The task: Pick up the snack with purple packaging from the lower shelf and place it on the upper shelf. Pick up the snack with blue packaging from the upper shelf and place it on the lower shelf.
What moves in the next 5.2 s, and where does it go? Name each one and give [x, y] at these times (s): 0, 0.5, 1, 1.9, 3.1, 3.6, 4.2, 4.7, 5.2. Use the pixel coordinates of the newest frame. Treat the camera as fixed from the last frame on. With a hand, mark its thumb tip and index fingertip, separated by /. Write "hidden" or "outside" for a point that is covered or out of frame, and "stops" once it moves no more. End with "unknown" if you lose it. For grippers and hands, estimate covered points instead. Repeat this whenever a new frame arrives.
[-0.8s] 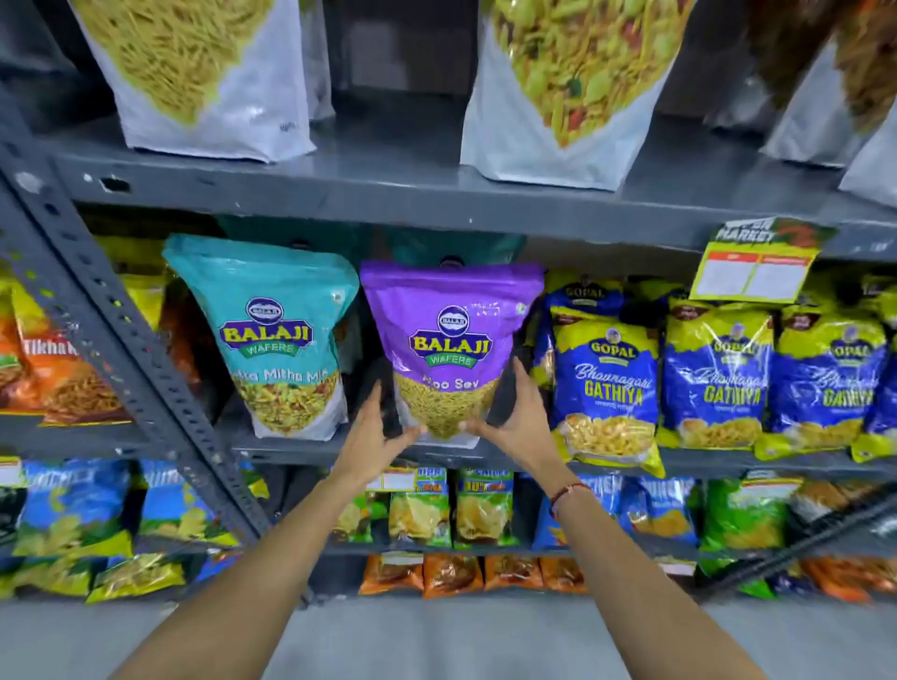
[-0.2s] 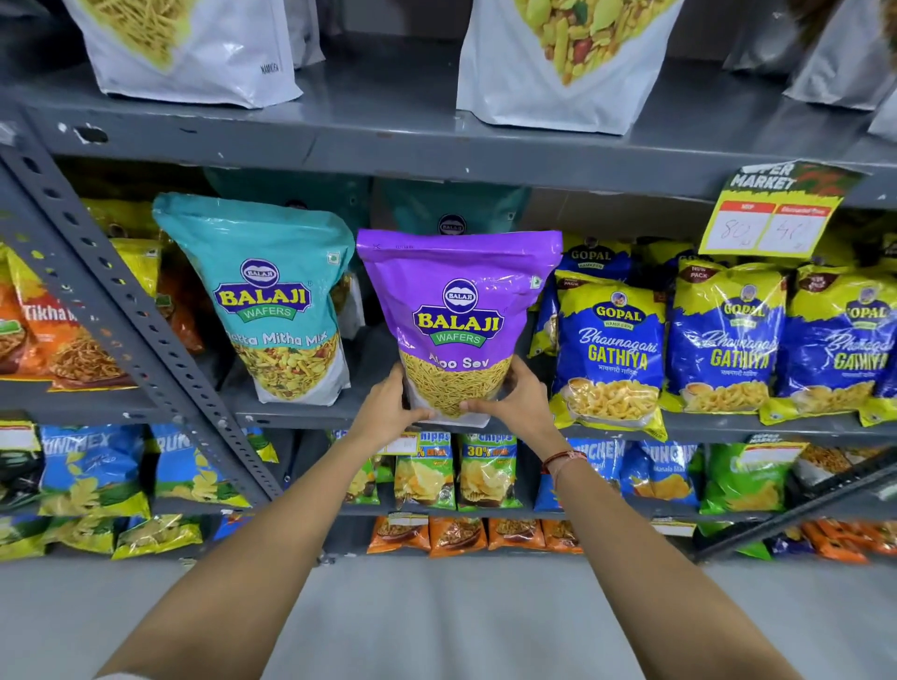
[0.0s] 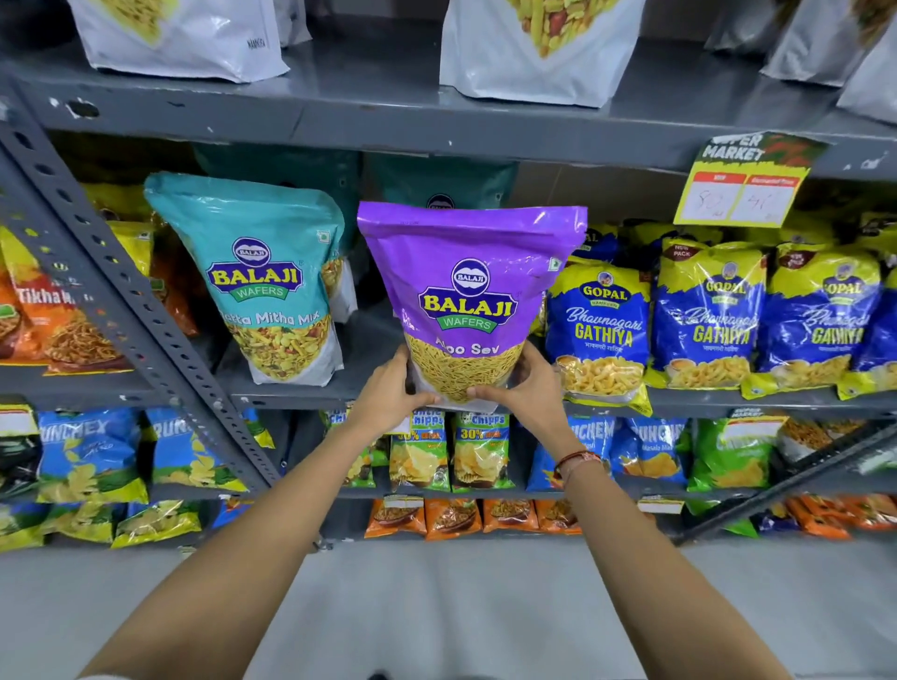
purple Balaji Aloo Sev bag: [467, 304] [784, 82] outside [739, 40] stops
teal Balaji Khatta Mitha bag: [541, 45] [541, 45] [541, 45] [541, 45] outside [458, 110] [455, 291] [447, 293] [446, 294]
left hand: [443, 397]/[418, 345] [578, 311]/[566, 211] [823, 67]/outside outside [475, 37]/outside [425, 292]/[380, 225] [423, 373]/[398, 330] [416, 390]/[395, 339] [408, 387]/[392, 337]
right hand: [467, 389]/[496, 348] [651, 314]/[720, 240] outside outside [502, 82]/outside [441, 312]/[507, 207] [439, 379]/[481, 329] [441, 387]/[475, 341] [440, 389]/[474, 346]

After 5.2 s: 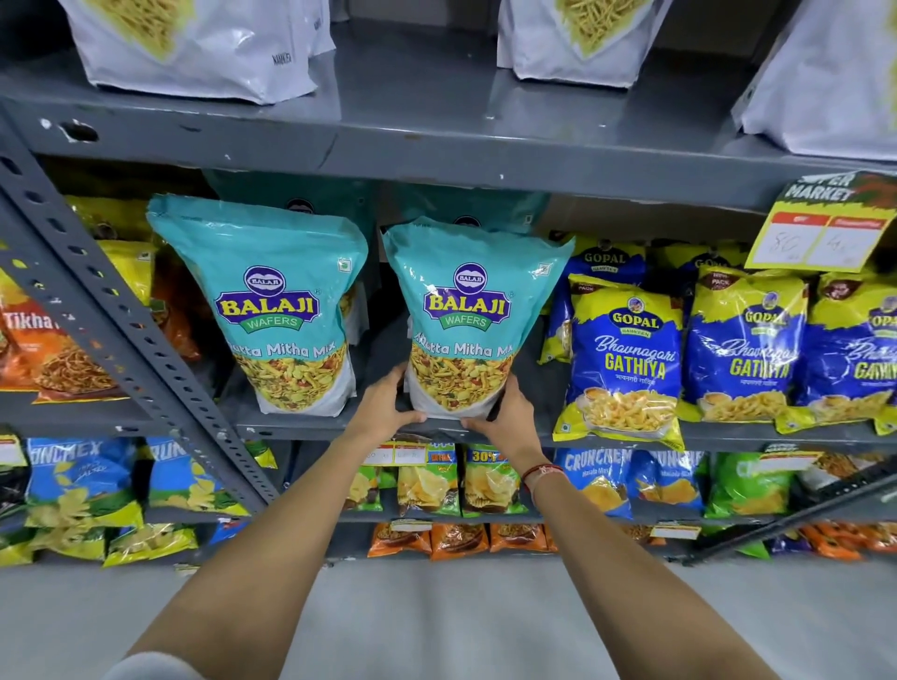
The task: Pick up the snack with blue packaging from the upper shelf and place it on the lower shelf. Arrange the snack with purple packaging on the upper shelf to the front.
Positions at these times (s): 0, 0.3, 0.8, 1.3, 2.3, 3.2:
purple Balaji Aloo Sev bag: [830, 77] [830, 77] [830, 77] outside outside outside
left hand: [426, 418]/[409, 363] [427, 385]/[404, 354] [833, 52]/outside [839, 125]/outside [595, 108]/[568, 15] [595, 130]/outside
right hand: [461, 421]/[496, 374] [482, 392]/[520, 353] outside [881, 111]/outside [639, 41]/outside [620, 119]/outside

